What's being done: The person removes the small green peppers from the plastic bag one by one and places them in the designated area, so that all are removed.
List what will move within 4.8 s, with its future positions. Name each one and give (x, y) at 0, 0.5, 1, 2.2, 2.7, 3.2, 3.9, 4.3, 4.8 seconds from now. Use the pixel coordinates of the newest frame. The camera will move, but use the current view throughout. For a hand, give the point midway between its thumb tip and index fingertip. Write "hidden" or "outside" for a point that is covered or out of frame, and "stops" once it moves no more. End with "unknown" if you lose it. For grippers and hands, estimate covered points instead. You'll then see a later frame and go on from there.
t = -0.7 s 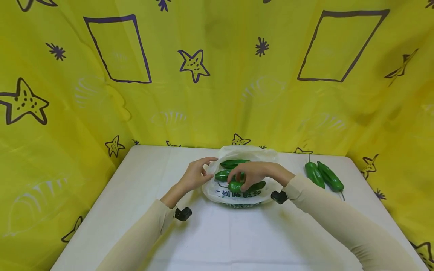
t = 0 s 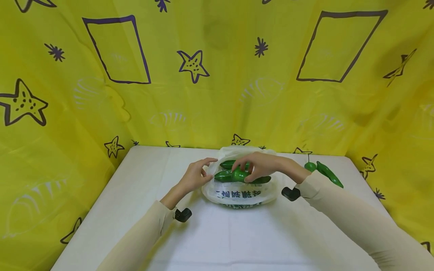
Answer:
small green pepper: (252, 178) (259, 175) (269, 175) (307, 188) (318, 197) (325, 206) (328, 218) stops
right hand: (242, 177) (248, 170) (262, 168) (303, 177) (316, 184) (325, 191) (328, 201) (327, 203) (325, 205)

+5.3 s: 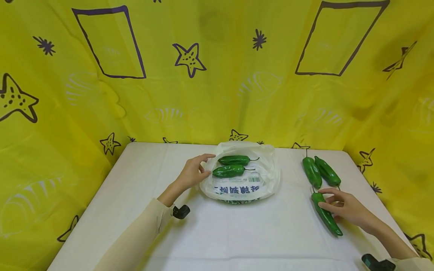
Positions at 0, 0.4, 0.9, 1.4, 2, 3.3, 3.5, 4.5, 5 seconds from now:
right hand: (323, 200) (324, 199) (326, 198) (327, 192) (321, 186) (292, 172) (286, 170) (254, 166) (241, 166)

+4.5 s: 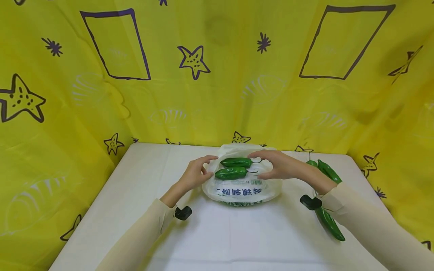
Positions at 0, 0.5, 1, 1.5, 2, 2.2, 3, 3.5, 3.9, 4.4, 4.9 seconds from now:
small green pepper: (231, 173) (231, 173) (231, 173) (231, 173) (231, 174) (231, 175) (231, 176) (232, 175) (235, 175) (240, 169) (254, 167)
right hand: (257, 168) (244, 168) (237, 170) (234, 172) (233, 175) (233, 175) (233, 175) (235, 175) (239, 174) (244, 171) (257, 168)

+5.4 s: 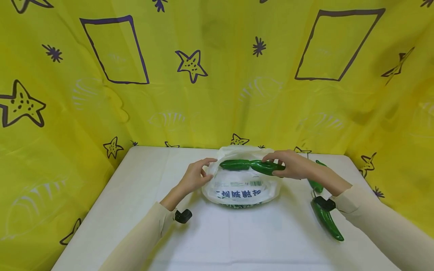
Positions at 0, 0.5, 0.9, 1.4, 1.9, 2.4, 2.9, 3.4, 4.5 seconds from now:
small green pepper: (268, 168) (282, 170) (296, 174) (315, 182) (332, 191) (341, 200) (346, 209) (349, 216) (349, 217)
right hand: (271, 169) (287, 171) (300, 176) (320, 183) (337, 191) (347, 201) (351, 208) (354, 214) (355, 214)

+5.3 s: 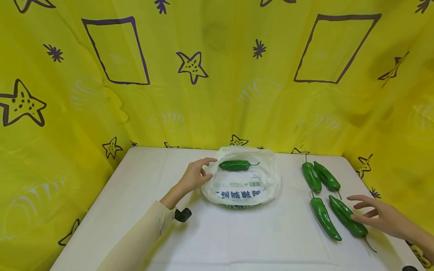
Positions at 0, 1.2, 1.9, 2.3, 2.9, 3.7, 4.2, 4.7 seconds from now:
right hand: (353, 208) (337, 186) (313, 175) (297, 169) (278, 165) (253, 168) (245, 168) (239, 169)

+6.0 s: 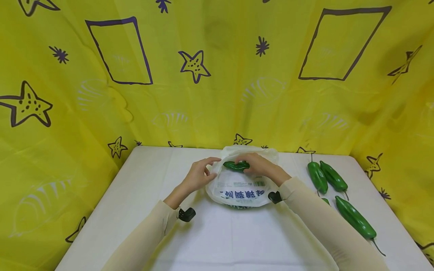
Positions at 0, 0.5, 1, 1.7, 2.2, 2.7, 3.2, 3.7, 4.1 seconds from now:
small green pepper: (238, 166) (238, 167) (238, 166) (246, 169) (252, 169) (265, 167) (286, 169) (307, 173) (321, 176)
right hand: (242, 169) (242, 169) (243, 170) (252, 173) (258, 174) (271, 171) (292, 173) (312, 178) (328, 182)

